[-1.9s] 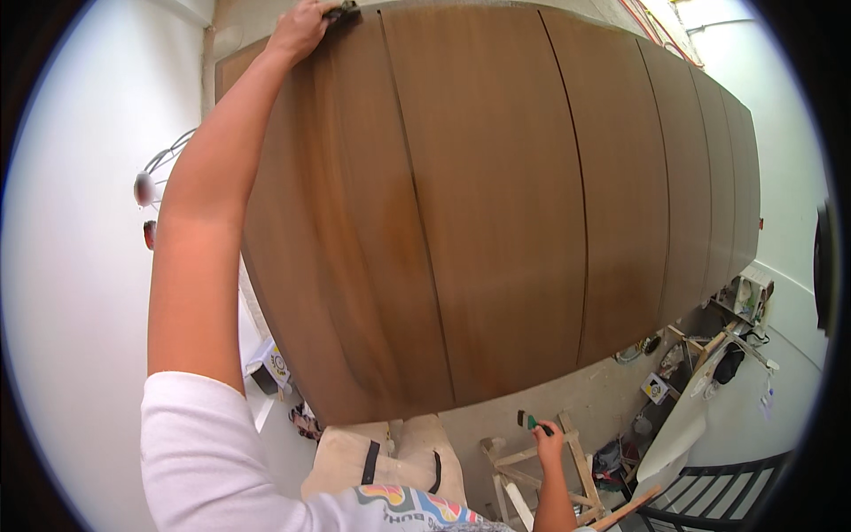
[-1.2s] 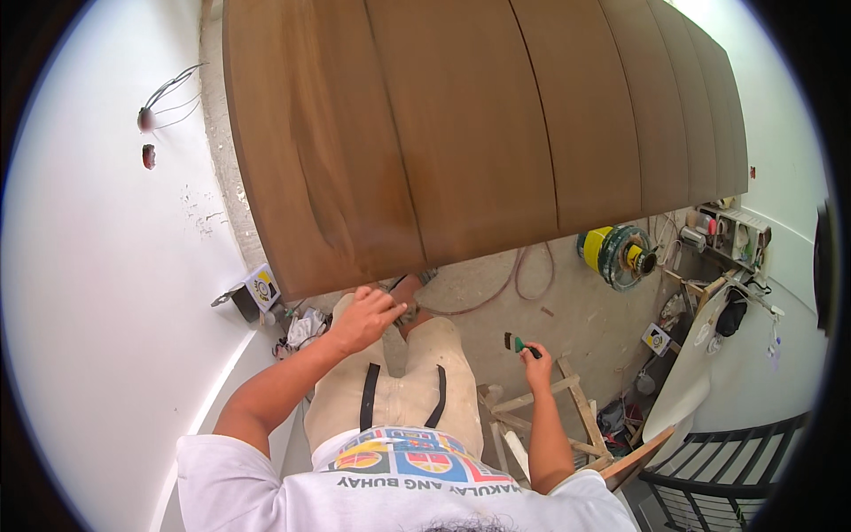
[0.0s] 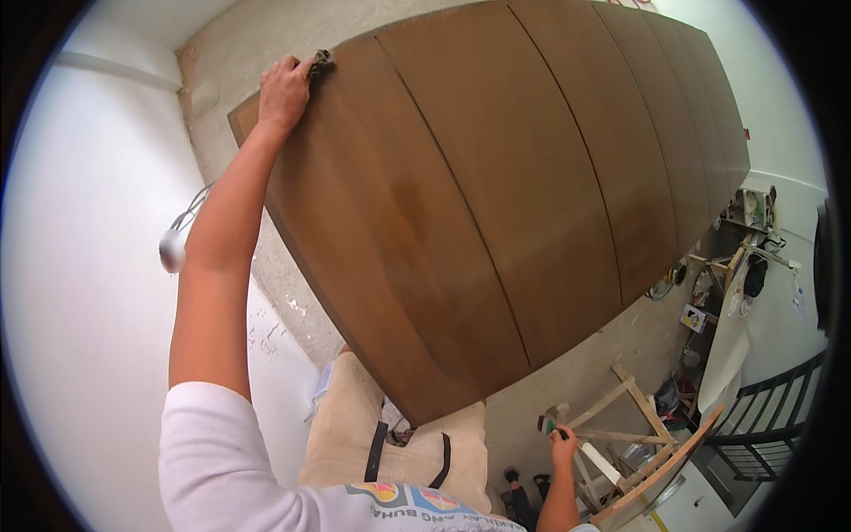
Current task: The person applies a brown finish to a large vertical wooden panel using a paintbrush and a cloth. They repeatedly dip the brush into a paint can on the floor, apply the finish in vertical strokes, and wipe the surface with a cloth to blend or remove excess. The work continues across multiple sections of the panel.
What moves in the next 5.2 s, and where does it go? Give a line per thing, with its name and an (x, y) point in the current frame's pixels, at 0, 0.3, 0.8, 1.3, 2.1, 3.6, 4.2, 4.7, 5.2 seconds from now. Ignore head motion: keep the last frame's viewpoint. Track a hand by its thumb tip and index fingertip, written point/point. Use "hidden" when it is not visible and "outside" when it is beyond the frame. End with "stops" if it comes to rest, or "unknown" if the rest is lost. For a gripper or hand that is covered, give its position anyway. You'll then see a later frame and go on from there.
dark stained cloth: (320, 65) (338, 55) (489, 371) (446, 319) (377, 127) (467, 381) (388, 384) (389, 449) (489, 371)
green-handled paintbrush: (551, 427) (538, 427) (532, 422) (543, 420) (522, 419) (523, 427) (548, 453) (609, 396) (691, 309)
left hand: (305, 73)/(314, 61) (327, 67)/(332, 51) (471, 382)/(487, 368) (423, 330)/(438, 311) (348, 122)/(365, 107) (449, 387)/(465, 374) (393, 383)/(388, 378) (400, 435)/(390, 440) (498, 364)/(484, 366)
right hand: (556, 431)/(557, 427) (542, 433)/(543, 429) (535, 426)/(536, 422) (548, 425)/(549, 420) (528, 426)/(529, 422) (527, 431)/(528, 426) (548, 455)/(550, 450) (614, 400)/(613, 396) (691, 308)/(691, 305)

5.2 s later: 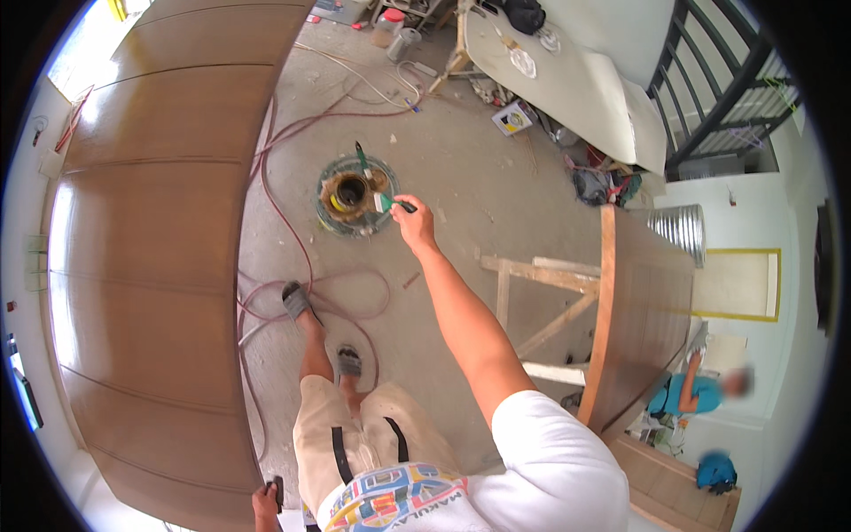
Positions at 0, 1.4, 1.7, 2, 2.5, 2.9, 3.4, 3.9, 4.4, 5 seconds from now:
dark stained cloth: (278, 492) (311, 490) (313, 490) (316, 489) (321, 487) (324, 488) (343, 487) (394, 498) (389, 488) (367, 512)
green-handled paintbrush: (391, 203) (369, 181) (354, 182) (356, 185) (377, 184) (353, 183) (361, 180) (372, 236) (233, 506) (137, 504)
left hand: (275, 486)/(275, 490) (303, 484)/(308, 493) (305, 484)/(310, 492) (310, 484)/(313, 493) (315, 481)/(320, 488) (318, 482)/(322, 486) (338, 484)/(342, 489) (391, 496)/(391, 499) (389, 490)/(391, 491) (365, 513)/(367, 511)
right hand: (387, 204)/(387, 199) (364, 176)/(371, 174) (360, 174)/(362, 175) (364, 175)/(365, 177) (378, 179)/(380, 179) (360, 176)/(361, 176) (365, 174)/(366, 173) (386, 220)/(383, 216) (238, 502)/(229, 500) (136, 504)/(131, 499)

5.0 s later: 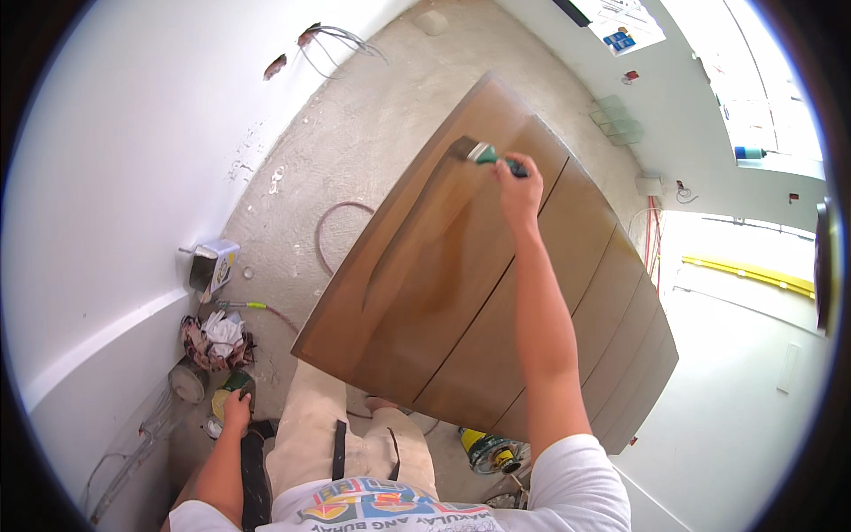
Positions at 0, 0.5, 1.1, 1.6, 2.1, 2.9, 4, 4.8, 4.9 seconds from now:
dark stained cloth: (246, 396) (227, 343) (206, 293) (195, 248) (225, 180) (326, 364) (362, 244) (289, 363) (320, 322)
green-handled paintbrush: (491, 157) (412, 281) (355, 405) (465, 182) (445, 213) (342, 444) (342, 441) (318, 463) (317, 464)
left hand: (248, 396)/(242, 391) (225, 347)/(221, 341) (204, 301)/(204, 289) (193, 252)/(195, 248) (223, 183)/(223, 183) (315, 347)/(334, 353) (342, 241)/(365, 244) (278, 343)/(298, 350) (306, 305)/(326, 313)
right hand: (497, 163)/(502, 160) (409, 294)/(419, 287) (361, 415)/(368, 408) (468, 195)/(475, 192) (444, 228)/(453, 229) (337, 463)/(345, 464) (344, 455)/(346, 457) (318, 473)/(320, 474) (317, 474)/(320, 474)

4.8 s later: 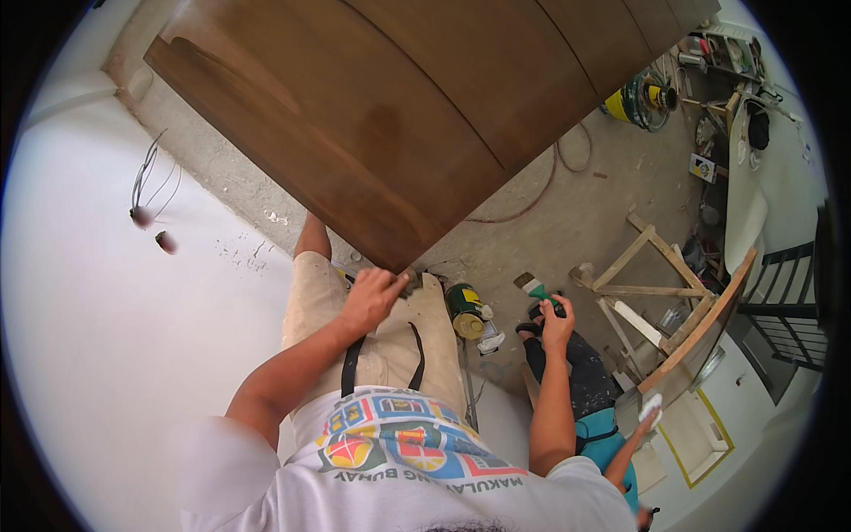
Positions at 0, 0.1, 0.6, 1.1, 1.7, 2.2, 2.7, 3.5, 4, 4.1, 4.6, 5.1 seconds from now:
dark stained cloth: (410, 282) (376, 239) (167, 44) (351, 205) (293, 275) (305, 246) (288, 166) (351, 191) (226, 40) (190, 19) (222, 11) (346, 128)
green-handled paintbrush: (540, 293) (540, 294) (532, 278) (463, 205) (432, 280) (401, 256) (474, 210) (528, 282) (527, 300) (525, 292) (515, 283) (500, 209)
left hand: (387, 285)/(399, 268) (354, 247)/(366, 230) (164, 57)/(162, 42) (335, 227)/(345, 206) (295, 276)/(297, 267) (310, 254)/(304, 242) (294, 190)/(287, 170) (342, 206)/(350, 185) (214, 59)/(216, 34) (187, 36)/(186, 17) (208, 25)/(214, 9) (331, 148)/(343, 122)
right hand: (548, 301)/(551, 297) (549, 302)/(552, 298) (541, 286)/(547, 282) (494, 232)/(493, 212) (450, 285)/(443, 275) (423, 263)/(417, 250) (498, 235)/(499, 220) (537, 296)/(541, 289) (536, 308)/(539, 301) (533, 301)/(537, 294) (524, 291)/(528, 284) (526, 230)/(526, 216)

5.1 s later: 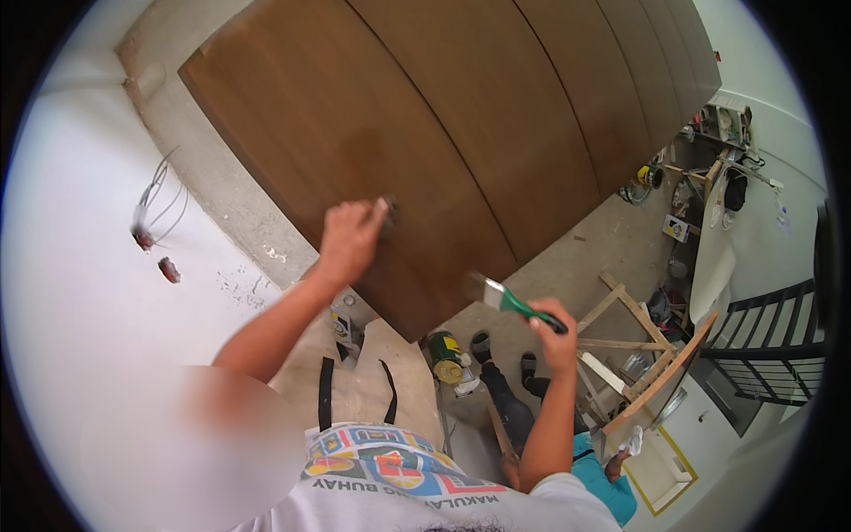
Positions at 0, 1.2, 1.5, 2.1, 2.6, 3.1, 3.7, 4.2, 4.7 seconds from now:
dark stained cloth: (387, 213) (249, 205) (332, 181) (455, 297) (300, 76) (227, 23) (450, 298) (371, 227) (210, 39)
green-handled paintbrush: (512, 303) (377, 193) (490, 353) (509, 370) (517, 363) (520, 347) (511, 360) (516, 370) (521, 348)
left hand: (370, 229)/(385, 207) (248, 218)/(241, 199) (320, 199)/(324, 178) (441, 308)/(458, 290) (282, 88)/(293, 65) (218, 34)/(220, 17) (432, 312)/(448, 293) (350, 239)/(364, 217) (196, 51)/(203, 35)
right hand: (531, 322)/(531, 310) (397, 206)/(397, 196) (507, 364)/(506, 357) (518, 380)/(519, 375) (527, 369)/(528, 365) (531, 354)/(533, 349) (521, 366)/(522, 362) (524, 375)/(526, 370) (533, 352)/(534, 348)

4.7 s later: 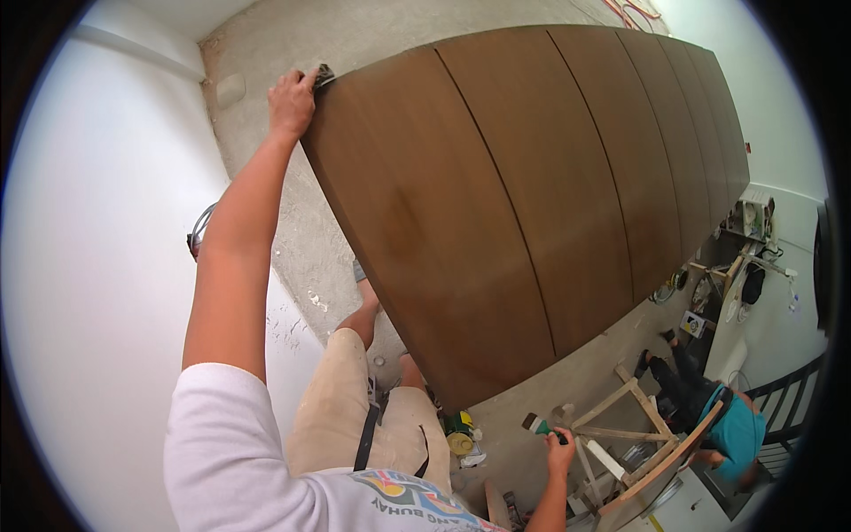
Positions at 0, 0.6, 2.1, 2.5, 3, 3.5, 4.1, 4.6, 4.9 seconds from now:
dark stained cloth: (322, 77) (396, 289) (321, 149) (289, 81) (434, 348) (471, 394) (349, 112) (343, 96) (438, 263)
green-handled paintbrush: (543, 428) (539, 422) (546, 419) (555, 412) (538, 429) (532, 451) (537, 433) (540, 411) (534, 424)
left hand: (306, 85)/(316, 70) (378, 303)/(393, 286) (307, 163)/(314, 141) (281, 94)/(283, 79) (418, 363)/(433, 347) (454, 397)/(472, 384) (335, 124)/(344, 102) (330, 108)/(338, 87) (423, 279)/(436, 255)
right hand: (553, 433)/(554, 429) (548, 428)/(550, 424) (555, 424)/(557, 419) (564, 417)/(565, 413) (547, 434)/(548, 430) (539, 456)/(540, 452) (546, 438)/(548, 435) (548, 418)/(551, 414) (540, 430)/(542, 426)

